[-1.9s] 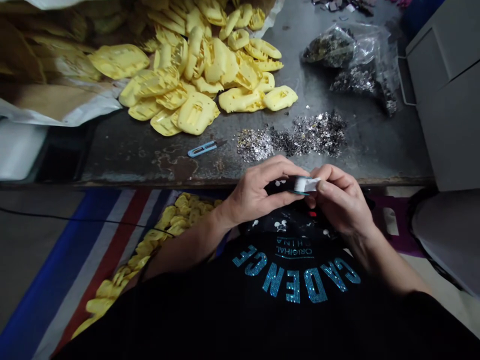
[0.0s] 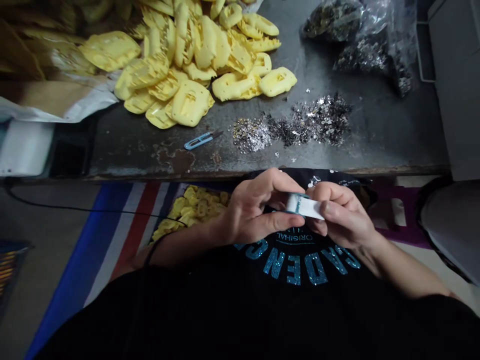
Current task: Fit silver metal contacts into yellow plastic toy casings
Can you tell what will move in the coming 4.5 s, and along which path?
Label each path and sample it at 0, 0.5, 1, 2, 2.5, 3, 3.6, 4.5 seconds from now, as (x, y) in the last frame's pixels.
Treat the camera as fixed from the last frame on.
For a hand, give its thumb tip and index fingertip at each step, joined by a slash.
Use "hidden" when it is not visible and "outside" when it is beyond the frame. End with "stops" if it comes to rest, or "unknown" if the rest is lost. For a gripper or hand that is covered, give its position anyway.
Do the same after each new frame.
small teal roll of white tape: (294, 204) (302, 187) (292, 193) (265, 179) (197, 230) hidden hidden hidden
strip of white tape: (311, 208) (319, 185) (314, 200) (292, 195) (301, 198) (299, 171) (299, 137) (303, 149)
left hand: (301, 228)/(302, 197) (296, 229)/(310, 165) (295, 207)/(299, 180) (268, 183)/(280, 175) (212, 214)/(206, 209) unknown
right hand: (320, 202)/(325, 222) (323, 183)/(323, 199) (327, 196)/(329, 215) (308, 200)/(312, 215) (310, 206)/(312, 207) (302, 175)/(303, 167) (325, 144)/(311, 140) (304, 174)/(299, 163)

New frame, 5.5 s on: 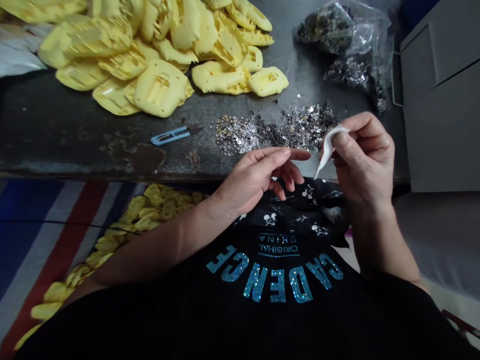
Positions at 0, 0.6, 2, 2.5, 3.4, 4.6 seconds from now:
strip of white tape: (328, 147) (316, 150) (294, 147) (297, 152) (293, 148) (300, 161)
left hand: (297, 149)/(310, 157) (313, 161)/(305, 176) (303, 141)/(297, 140) (295, 148)/(302, 147) (291, 158)/(298, 153) (292, 170)/(299, 164)
right hand: (336, 133)/(333, 136) (324, 134)/(326, 138) (285, 179)/(294, 164) (291, 181)/(295, 181) (315, 164)/(317, 154) (303, 165)/(309, 171)

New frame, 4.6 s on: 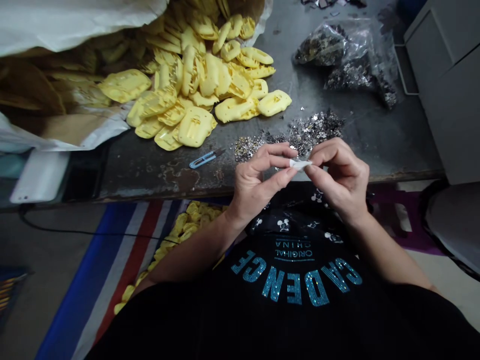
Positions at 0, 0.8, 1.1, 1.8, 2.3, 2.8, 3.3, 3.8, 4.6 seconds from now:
strip of white tape: (300, 164) (299, 166) (297, 163) (304, 163) (302, 163) (302, 176) hidden hidden hidden
light blue thread snips: (203, 159) (203, 159) (203, 159) (203, 159) (203, 159) (203, 159) (207, 161) (281, 241) hidden
black pouch with white print: (299, 208) (299, 208) (299, 208) (299, 208) (299, 208) (299, 208) (299, 208) (309, 214) (308, 212)
left hand: (295, 173)/(299, 167) (295, 170)/(302, 170) (291, 159)/(295, 162) (301, 166)/(304, 162) (296, 178)/(310, 169) (302, 191)/(292, 173) (204, 167)/(199, 155) (264, 229)/(271, 227) (275, 247)/(284, 202)
right hand: (303, 167)/(309, 172) (296, 173)/(289, 163) (294, 183)/(293, 155) (303, 171)/(299, 156) (311, 166)/(301, 147) (303, 172)/(293, 158) (338, 237)/(324, 193) (326, 257)/(319, 256) (331, 228)/(356, 179)

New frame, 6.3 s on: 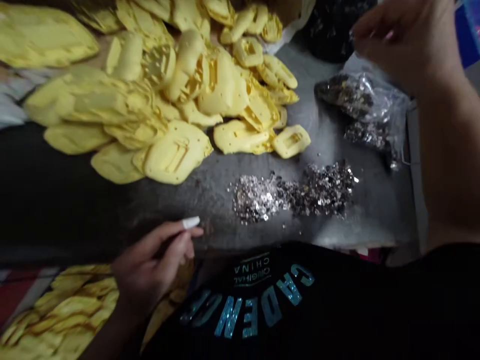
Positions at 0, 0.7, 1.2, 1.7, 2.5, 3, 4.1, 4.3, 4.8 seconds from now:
yellow plastic toy casing: (291, 141) (288, 134) (299, 170) (283, 246) (277, 262) (274, 271) (289, 287) stops
small silver metal contact: hidden hidden hidden hidden (343, 217) (333, 216) (305, 265) stops
left hand: (189, 231)/(194, 225) (218, 322)/(224, 312) (244, 309)/(246, 270) (285, 274)/(272, 234) unknown
right hand: (353, 45)/(353, 38) (301, 143)/(306, 131) (319, 170)/(314, 167) (321, 273)/(323, 241) (343, 223)/(342, 218) (337, 218)/(336, 216) (311, 270)/(306, 273) stops

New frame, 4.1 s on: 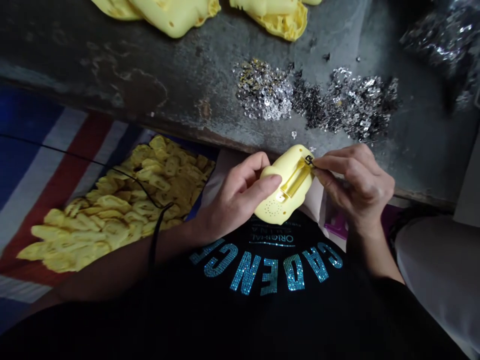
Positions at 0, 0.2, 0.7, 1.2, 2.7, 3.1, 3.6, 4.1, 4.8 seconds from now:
yellow plastic toy casing: (285, 184) (286, 186) (288, 187) (289, 188) (289, 191) (303, 201) (307, 214) (309, 210) (267, 200)
left hand: (285, 176)/(265, 185) (287, 175)/(266, 186) (290, 176)/(269, 186) (288, 175)/(268, 186) (290, 201)/(270, 204) (303, 240)/(301, 186) (307, 241)/(326, 197) (300, 233)/(310, 196) (285, 182)/(278, 153)
right hand: (315, 171)/(309, 167) (316, 173)/(309, 169) (319, 174)/(308, 167) (321, 172)/(312, 162) (306, 179)/(307, 164) (315, 186)/(323, 174) (323, 203)/(337, 187) (320, 208)/(348, 195) (280, 208)/(282, 188)

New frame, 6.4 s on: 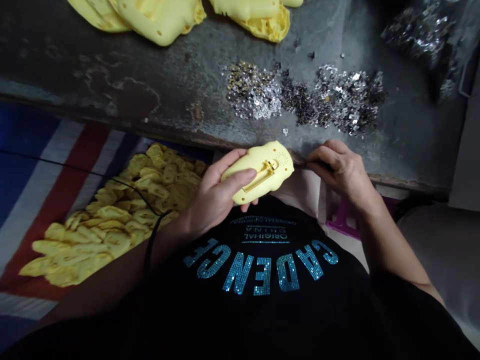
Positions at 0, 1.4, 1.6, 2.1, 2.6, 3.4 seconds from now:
yellow plastic toy casing: (258, 172) (267, 184) (268, 185) (271, 184) (269, 185) (304, 191)
small silver metal contact: (304, 165) (283, 178) (284, 177) (283, 176) (284, 173) hidden
left hand: (263, 170)/(256, 160) (261, 179)/(268, 168) (265, 180)/(268, 169) (269, 181)/(270, 173) (263, 177)/(266, 171) (305, 229)/(301, 170)
right hand: (311, 160)/(309, 165) (287, 179)/(291, 183) (287, 177)/(291, 182) (287, 174)/(288, 181) (291, 177)/(287, 174) (304, 192)/(324, 154)

